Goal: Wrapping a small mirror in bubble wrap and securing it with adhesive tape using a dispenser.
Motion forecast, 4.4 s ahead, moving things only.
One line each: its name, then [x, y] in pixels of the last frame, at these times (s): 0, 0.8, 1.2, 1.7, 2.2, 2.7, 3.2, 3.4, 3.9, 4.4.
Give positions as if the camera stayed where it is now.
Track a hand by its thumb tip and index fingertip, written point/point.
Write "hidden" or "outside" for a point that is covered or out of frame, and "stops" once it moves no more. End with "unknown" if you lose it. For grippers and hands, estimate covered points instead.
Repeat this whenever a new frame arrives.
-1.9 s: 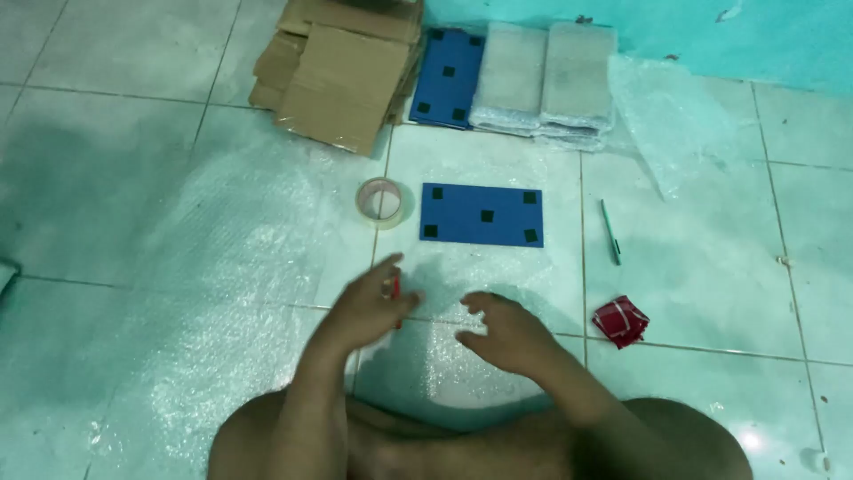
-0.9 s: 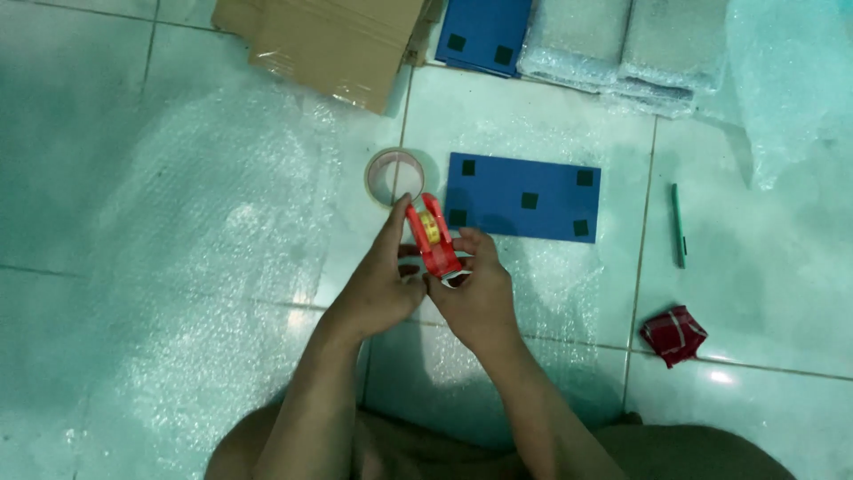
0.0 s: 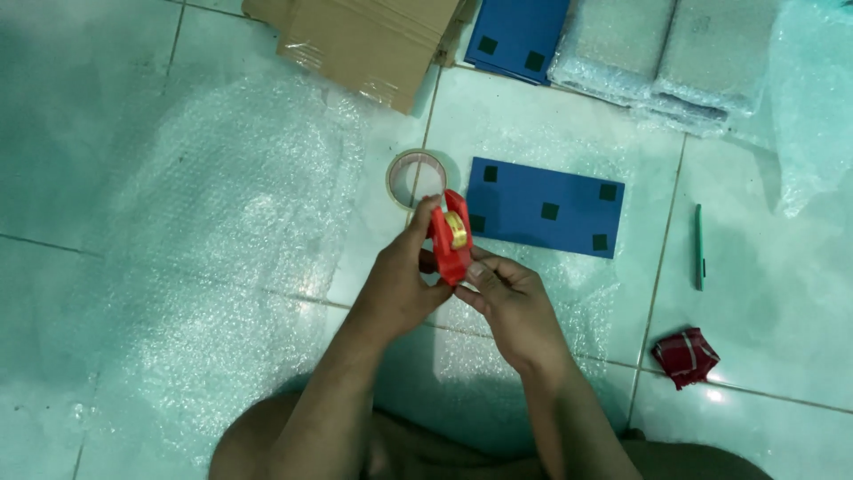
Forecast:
red tape dispenser: [452, 237] [442, 232] [438, 230] [416, 262] [413, 270] [410, 278] [407, 286] stops
bubble wrap strip: [553, 283] [553, 283] [553, 283] [553, 283] [553, 283] [528, 273] [529, 289] [528, 289] [532, 291] [531, 295]
left hand: [452, 282]/[434, 196] [448, 281]/[412, 194] [459, 257]/[414, 195] [436, 287]/[396, 221] [444, 276]/[416, 220] [501, 151]/[514, 103] [490, 202]/[497, 193] [509, 223]/[520, 189] [571, 234]/[567, 197] [570, 240]/[582, 196]
right hand: [472, 265]/[459, 279] [461, 273]/[454, 284] [451, 277]/[454, 287] [465, 289]/[477, 283] [591, 194]/[605, 143] [575, 162]/[576, 100] [577, 207]/[568, 170] [567, 219]/[572, 175] [602, 228]/[607, 180] [606, 225]/[612, 180]

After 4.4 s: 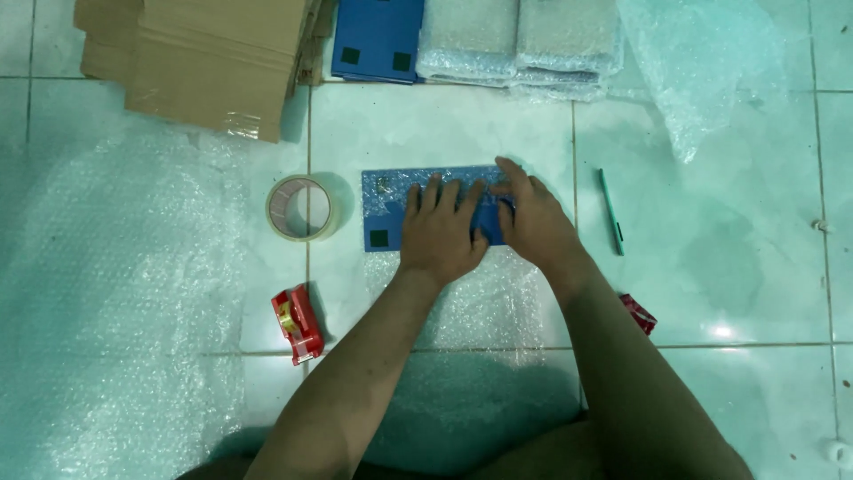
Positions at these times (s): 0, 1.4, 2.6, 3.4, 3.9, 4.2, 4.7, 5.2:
left hand: [476, 230]/[478, 183] [477, 232]/[480, 198] [467, 226]/[479, 197] [470, 229]/[483, 202] [473, 232]/[483, 202] [475, 235]/[485, 204] stops
right hand: [509, 206]/[502, 160] [508, 214]/[500, 163] [512, 217]/[499, 168] [509, 191]/[507, 170] [495, 192]/[492, 188] [496, 195]/[498, 188] [502, 206]/[502, 191] [495, 191]/[512, 183]

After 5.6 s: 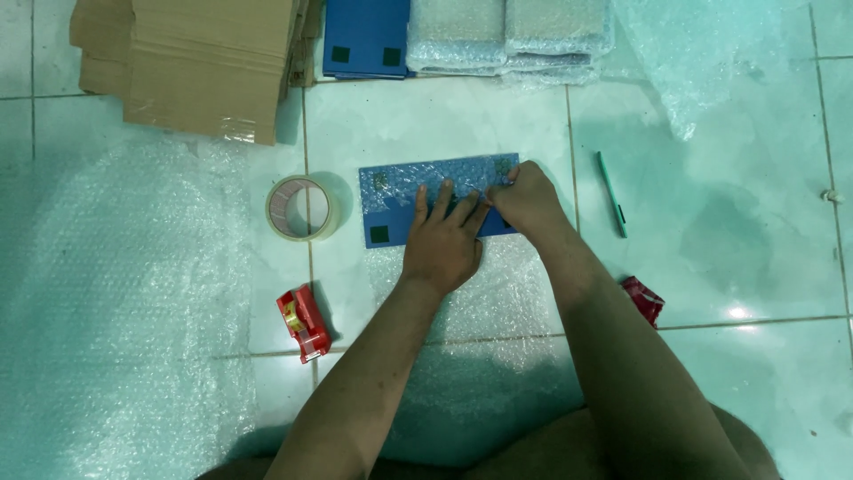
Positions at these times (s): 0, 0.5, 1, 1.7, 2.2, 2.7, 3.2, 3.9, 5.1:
red tape dispenser: [304, 323] [304, 323] [304, 323] [304, 323] [304, 323] [331, 278] [323, 259] [307, 257] [296, 259]
bubble wrap strip: [473, 291] [466, 287] [460, 287] [465, 291] [437, 285] stops
left hand: [473, 236]/[485, 204] [468, 234]/[486, 205] [460, 232]/[478, 208] [455, 257]/[476, 239] [256, 341]/[245, 309] [273, 295]/[287, 253] [307, 318]/[267, 235] [304, 311]/[256, 228] [300, 290]/[259, 229]
right hand: [492, 189]/[510, 183] [492, 188]/[511, 185] [490, 198]/[512, 197] [481, 186]/[504, 197] [332, 346]/[371, 311] [319, 325]/[344, 271] [316, 312]/[332, 286] [321, 299]/[319, 311] [323, 300]/[327, 307]

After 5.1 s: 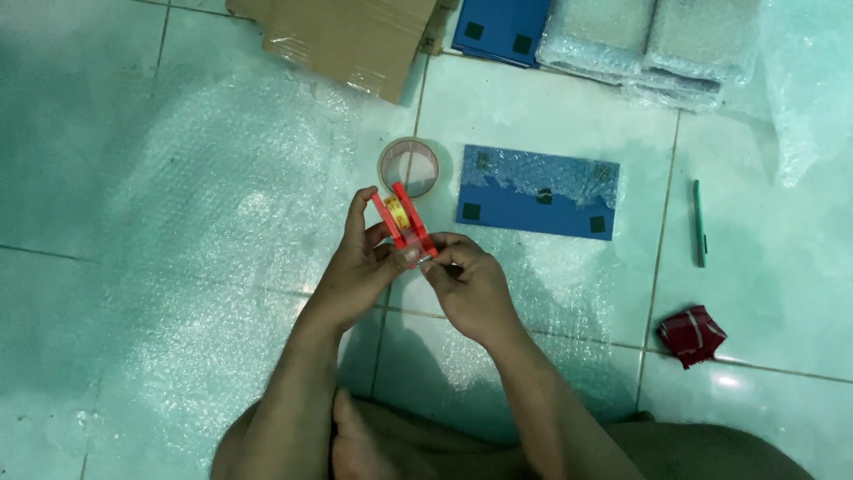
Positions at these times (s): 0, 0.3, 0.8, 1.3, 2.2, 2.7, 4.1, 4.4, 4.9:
red tape dispenser: [403, 224] [401, 222] [376, 250] [375, 261] stops
left hand: [414, 253]/[374, 190] [422, 253]/[376, 190] [391, 283]/[359, 222] [470, 207]/[460, 151] [482, 213]/[475, 172] [483, 215]/[475, 174] [485, 222]/[473, 181] [380, 276]/[352, 230] [443, 424]/[427, 375]
right hand: [425, 267]/[426, 275] [427, 263]/[426, 269] [461, 250]/[460, 245] [531, 158]/[517, 152] [488, 161]/[508, 147] [488, 153]/[513, 146] [492, 161]/[514, 166] [424, 356]/[434, 324] [571, 449]/[580, 425]

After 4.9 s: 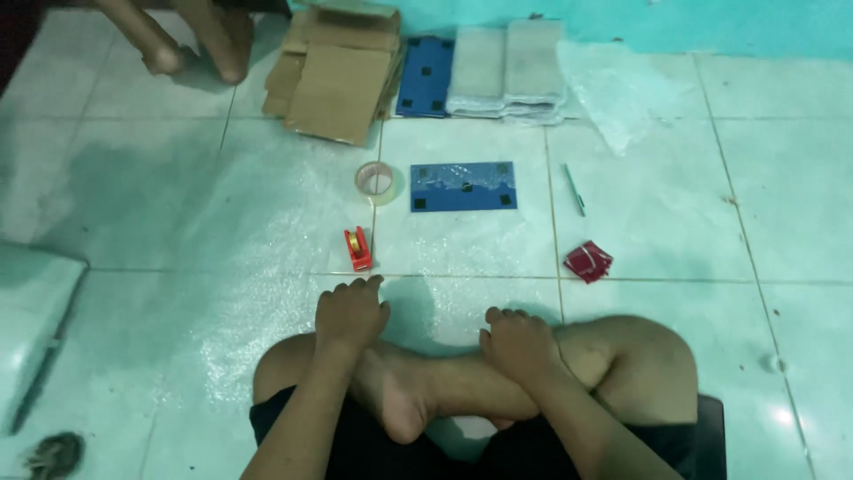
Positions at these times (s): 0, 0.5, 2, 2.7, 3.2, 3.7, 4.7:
blue-backed rectangular mirror: [462, 187] [462, 187] [462, 187] [469, 198] [462, 194] [459, 236] [464, 254]
bubble wrap strip: [464, 247] [464, 247] [464, 247] [479, 263] [473, 269] [469, 275] [469, 289]
left hand: [384, 303]/[376, 282] [416, 364]/[410, 358] [495, 350]/[506, 310] [502, 342]/[508, 332] [494, 350]/[503, 323] [495, 331]/[494, 332] [499, 328]/[498, 324]
right hand: [483, 331]/[494, 324] [496, 371]/[519, 372] [487, 264]/[489, 234] [469, 216]/[458, 166] [452, 206]/[452, 170] [460, 257]/[449, 249] [454, 266]/[462, 229]

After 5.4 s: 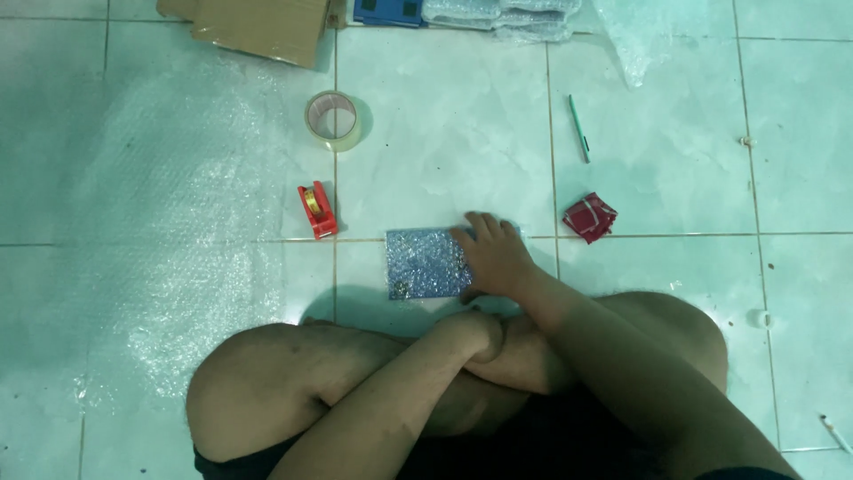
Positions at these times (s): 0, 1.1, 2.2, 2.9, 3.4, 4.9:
blue-backed rectangular mirror: [454, 264] [473, 213] [479, 207] [456, 199] [455, 196] [459, 211]
bubble wrap strip: [454, 264] [472, 214] [478, 208] [455, 200] [454, 197] [458, 214]
left hand: [498, 337]/[494, 324] [411, 221]/[377, 197] [428, 198]/[412, 207] [410, 201]/[399, 208] [399, 213]/[399, 206] [399, 210]/[413, 187]
right hand: [465, 297]/[453, 229] [474, 229]/[494, 185] [484, 227]/[491, 178] [457, 209]/[465, 165] [466, 203]/[467, 168] [481, 201]/[478, 203]

